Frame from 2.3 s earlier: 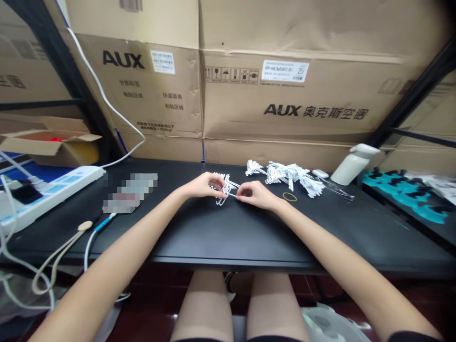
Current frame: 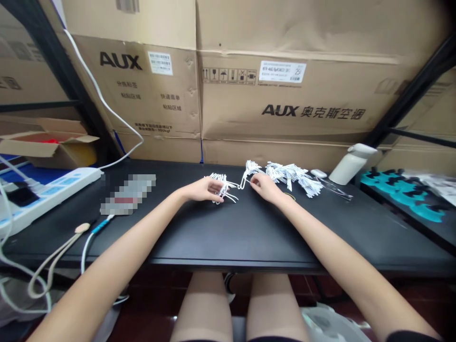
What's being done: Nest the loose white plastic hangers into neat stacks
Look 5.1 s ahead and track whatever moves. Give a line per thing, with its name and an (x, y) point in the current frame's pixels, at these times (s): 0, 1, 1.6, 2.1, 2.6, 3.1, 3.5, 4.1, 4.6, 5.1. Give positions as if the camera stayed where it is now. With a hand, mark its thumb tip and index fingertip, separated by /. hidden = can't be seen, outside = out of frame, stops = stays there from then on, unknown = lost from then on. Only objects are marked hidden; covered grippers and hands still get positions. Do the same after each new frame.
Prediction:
white plastic hanger: (244, 180) (234, 193) (227, 194) (226, 195) (226, 195) hidden hidden hidden hidden hidden
white plastic hanger: hidden hidden hidden hidden hidden hidden (228, 181) (241, 185) (240, 193) (248, 193)
right hand: (252, 183)/(251, 185) (243, 199)/(244, 200) (236, 203)/(236, 197) (236, 203)/(237, 203) (235, 204)/(237, 202) (235, 191)/(236, 188) (234, 194)/(233, 184) (253, 188)/(249, 188) (251, 197)/(249, 196) (258, 197)/(256, 197)

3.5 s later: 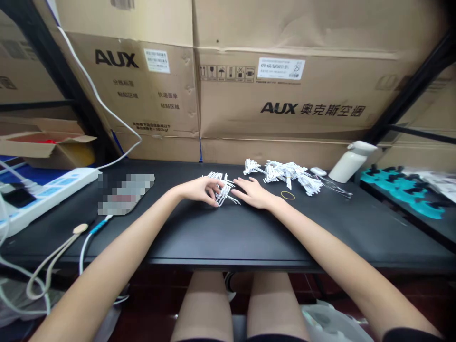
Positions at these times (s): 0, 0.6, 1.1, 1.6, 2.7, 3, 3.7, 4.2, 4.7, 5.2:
white plastic hanger: (227, 180) (240, 184) (238, 192) (247, 192) (229, 197) (227, 197) hidden hidden hidden hidden
white plastic hanger: hidden hidden hidden hidden hidden hidden (223, 180) (239, 183) (241, 187) (248, 192)
right hand: (233, 193)/(232, 183) (252, 187)/(248, 187) (250, 196)/(248, 195) (257, 196)/(255, 196) (241, 206)/(242, 205) (238, 206)/(242, 205) (230, 197)/(229, 182) (248, 187)/(246, 188) (248, 191)/(247, 192) (256, 198)/(255, 195)

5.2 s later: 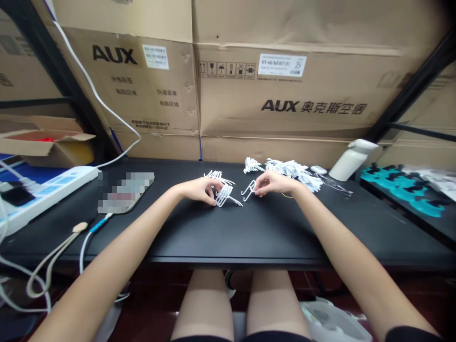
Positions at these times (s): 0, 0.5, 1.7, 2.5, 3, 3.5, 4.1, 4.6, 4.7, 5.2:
white plastic hanger: hidden hidden hidden (238, 182) (241, 180) (251, 189) (241, 197) (233, 196) stops
right hand: (256, 196)/(256, 194) (255, 202)/(253, 200) (237, 182)/(240, 190) (245, 185)/(244, 183) (243, 186)/(245, 188) (258, 194)/(257, 192) (248, 203)/(247, 201) (238, 205)/(241, 202) stops

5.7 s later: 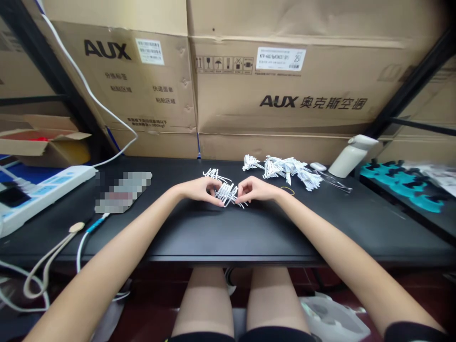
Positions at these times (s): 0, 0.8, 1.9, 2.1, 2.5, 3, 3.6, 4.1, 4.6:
left hand: (223, 208)/(222, 199) (222, 210)/(222, 199) (217, 210)/(224, 196) (218, 210)/(223, 196) (213, 208)/(224, 193) (212, 205)/(224, 192) stops
right hand: (237, 204)/(241, 202) (237, 205)/(242, 202) (234, 197)/(241, 196) (239, 202)/(240, 202) (243, 201)/(243, 201) (243, 201)/(240, 200) (239, 203)/(238, 202) (235, 184)/(240, 187) (236, 188)/(236, 183)

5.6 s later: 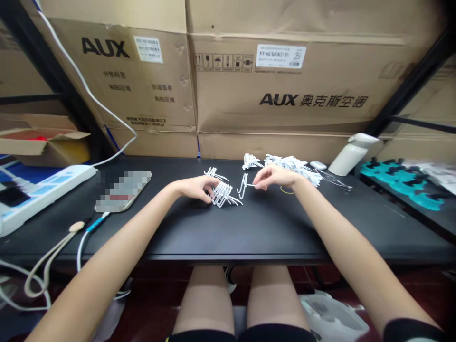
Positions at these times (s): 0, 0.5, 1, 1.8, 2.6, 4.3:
stack of nested white plastic hangers: (222, 194) (221, 194) (221, 194) (221, 195) (222, 195) (229, 188)
white plastic hanger: (244, 185) (248, 194) (235, 199) (227, 198) hidden hidden
left hand: (211, 203)/(224, 192) (211, 203)/(224, 193) (210, 203)/(226, 191) (210, 203)/(226, 189) (212, 205)/(226, 191) (223, 201)/(234, 181)
right hand: (257, 190)/(253, 186) (262, 196)/(257, 194) (252, 204)/(247, 200) (242, 208)/(242, 202) (232, 209)/(237, 199) unknown

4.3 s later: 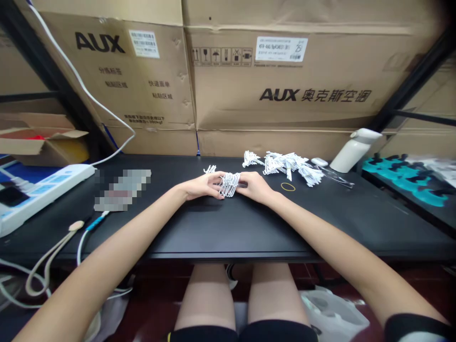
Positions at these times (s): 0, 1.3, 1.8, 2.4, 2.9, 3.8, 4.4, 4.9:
stack of nested white plastic hangers: (229, 185) (225, 186) (225, 187) (219, 182) (210, 175) (197, 167) (205, 171) (209, 176)
white plastic hanger: hidden hidden hidden hidden hidden (223, 175) (234, 178) (244, 184)
left hand: (222, 199)/(234, 178) (227, 187)/(235, 173) (232, 184)/(236, 179) (227, 174)/(231, 173) (219, 166)/(222, 167) (199, 153)/(203, 155) (209, 159)/(214, 161) (213, 164)/(219, 166)

